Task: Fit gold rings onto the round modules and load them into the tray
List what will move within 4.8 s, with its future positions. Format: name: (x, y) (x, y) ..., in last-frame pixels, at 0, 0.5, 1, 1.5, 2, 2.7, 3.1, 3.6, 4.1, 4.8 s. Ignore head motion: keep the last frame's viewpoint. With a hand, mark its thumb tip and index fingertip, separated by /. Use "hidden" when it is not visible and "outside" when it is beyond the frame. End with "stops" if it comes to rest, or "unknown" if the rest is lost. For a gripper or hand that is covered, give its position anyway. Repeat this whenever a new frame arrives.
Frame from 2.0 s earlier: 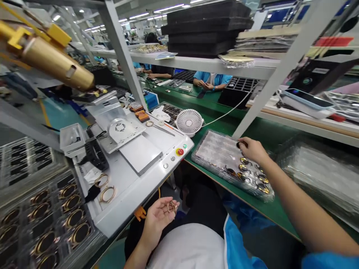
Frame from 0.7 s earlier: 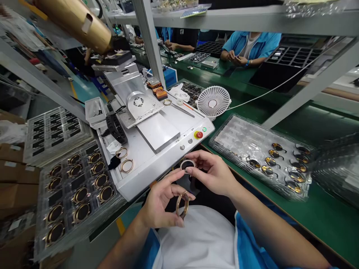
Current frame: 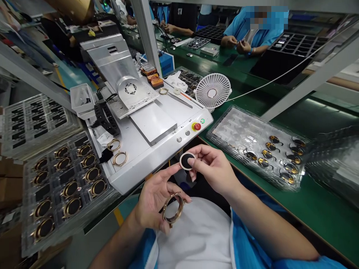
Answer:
gold ring: (173, 208) (175, 198) (163, 182) (164, 187) (187, 189) (178, 180) (175, 180) (177, 180) (175, 180) (54, 181)
round black module with flex cable: (187, 161) (183, 162) (170, 160) (160, 159) (186, 157) (191, 165) (179, 178) (177, 180) (175, 180) (54, 181)
left hand: (167, 236)/(176, 168) (172, 220)/(175, 163) (160, 192)/(168, 163) (168, 198)/(158, 161) (194, 203)/(185, 166) (181, 192)/(176, 164) (180, 192)/(172, 169) (181, 193)/(169, 171) (179, 192)/(168, 171) (49, 183)/(49, 174)
right hand: (186, 160)/(186, 158) (186, 162)/(180, 158) (176, 149)/(177, 152) (177, 131)/(184, 129) (183, 158)/(180, 155) (185, 168)/(192, 167) (175, 183)/(187, 176) (177, 184)/(184, 172) (170, 184)/(181, 174) (169, 132)/(179, 135)

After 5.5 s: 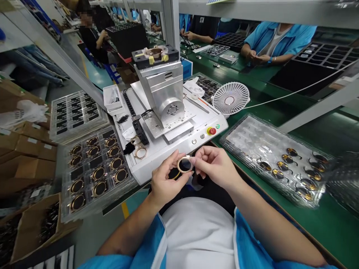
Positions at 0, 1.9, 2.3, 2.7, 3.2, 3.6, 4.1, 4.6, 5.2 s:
gold ring: (155, 52) (155, 52) (155, 52) (155, 52) (147, 40) (200, 92) (224, 143) (211, 144) (205, 169)
gold ring: hidden hidden (110, 146) (116, 133) (87, 110) (146, 47) (153, 50) (150, 49) (150, 49)
left hand: (189, 173)/(177, 150) (128, 155)/(129, 143) (113, 148)/(112, 143) (113, 140)/(113, 141) (83, 127)/(80, 136) (144, 43)/(140, 61) (155, 53)/(148, 67) (159, 89)/(154, 58) (201, 178)/(198, 166)

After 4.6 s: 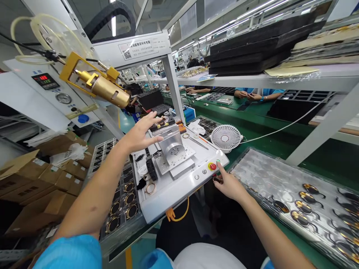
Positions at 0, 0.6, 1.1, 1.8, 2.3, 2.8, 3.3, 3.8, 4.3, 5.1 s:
gold ring: (218, 179) (208, 206) (200, 214) (213, 234) (192, 227) (185, 219) (206, 233) (206, 236) (206, 230) (195, 214)
round black module with flex cable: (280, 206) (280, 206) (282, 200) (216, 199) (205, 206) (190, 195) (199, 198) (207, 200) (209, 203) (196, 213)
left hand: (164, 143)/(162, 124) (205, 216)/(204, 203) (201, 214)/(199, 204) (214, 251)/(211, 205) (188, 236)/(199, 204) (179, 226)/(188, 197) (206, 244)/(199, 203) (210, 253)/(205, 211) (208, 243)/(201, 200) (199, 228)/(191, 204)
right hand: (216, 180)/(217, 162) (208, 224)/(207, 193) (267, 201)/(269, 193) (215, 199)/(222, 201) (206, 204)/(201, 207) (194, 159)/(197, 160) (194, 203)/(193, 195) (201, 203)/(206, 201) (206, 202)/(211, 205) (193, 215)/(202, 209)

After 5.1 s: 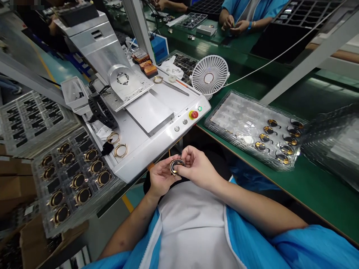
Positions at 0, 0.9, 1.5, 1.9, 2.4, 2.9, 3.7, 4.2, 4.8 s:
gold ring: (177, 167) (176, 166) (162, 159) (163, 164) (167, 158) (169, 160) hidden hidden hidden
round black module with flex cable: (177, 166) (176, 166) (162, 159) (163, 164) (167, 158) (169, 160) hidden hidden hidden
gold ring: hidden hidden hidden hidden hidden hidden hidden (73, 182) (57, 183)
left hand: (181, 177)/(171, 159) (179, 177)/(168, 159) (165, 167)/(158, 153) (171, 171)/(154, 149) (173, 166)/(157, 147) (174, 166)/(162, 150) (188, 164)/(191, 161) (90, 179)/(81, 171) (65, 184)/(63, 182)
right hand: (174, 169)/(183, 160) (170, 168)/(181, 159) (161, 144)/(173, 142) (167, 114)/(176, 119) (164, 161)/(176, 160) (166, 160)/(175, 157) (342, 198)/(331, 201) (209, 153)/(212, 151) (187, 145)/(190, 143)

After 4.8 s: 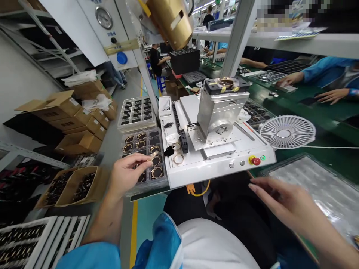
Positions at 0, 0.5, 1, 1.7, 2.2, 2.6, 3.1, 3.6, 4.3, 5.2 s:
gold ring: (226, 82) (225, 80) (259, 67) (252, 172) (247, 197) (234, 199) (232, 202) (243, 216) (227, 207) (234, 212)
round black module with flex cable: outside outside outside outside outside outside outside (252, 194) (236, 187) (230, 178)
gold ring: (150, 159) (164, 146) (223, 76) (233, 74) (233, 74) hidden hidden hidden hidden hidden
left hand: (149, 162)/(148, 159) (160, 154)/(161, 155) (222, 81)/(220, 85) (218, 136)/(222, 115) (233, 197)/(230, 185) (235, 202)/(231, 188) (233, 204)/(228, 191) (241, 233)/(247, 196) (224, 212)/(229, 183) (233, 224)/(235, 186)
right hand: (251, 186)/(249, 185) (227, 86)/(222, 80) (250, 75)/(253, 66) (246, 175)/(254, 153) (236, 207)/(240, 178) (329, 204)/(328, 200) outside (254, 193)/(246, 186) (238, 188)/(238, 193) (229, 183)/(225, 176)

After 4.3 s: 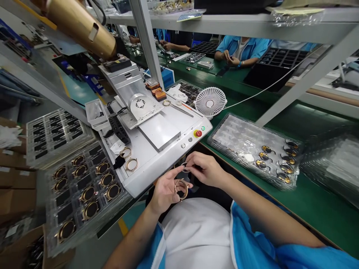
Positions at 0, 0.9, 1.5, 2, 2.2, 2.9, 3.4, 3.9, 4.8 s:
gold ring: (181, 190) (192, 188) (190, 186) (181, 178) (182, 179) (183, 180) (185, 179) (174, 173) (175, 172)
round black module with flex cable: (186, 167) (183, 161) (190, 163) (191, 175) (184, 178) (185, 179) (187, 178) (175, 173) (174, 172)
left hand: (178, 197)/(182, 166) (196, 196)/(188, 166) (193, 195)/(192, 169) (183, 188)/(179, 171) (186, 191)/(178, 172) (187, 192)/(178, 172) (188, 190)/(180, 173) (177, 181)/(168, 164) (181, 180)/(165, 161)
right hand: (186, 168)/(188, 171) (180, 167)/(179, 161) (188, 167)/(188, 165) (186, 174)/(191, 175) (181, 182)/(190, 176) (182, 181)/(188, 172) (179, 180)/(190, 180) (178, 127)/(184, 131) (173, 174)/(181, 175)

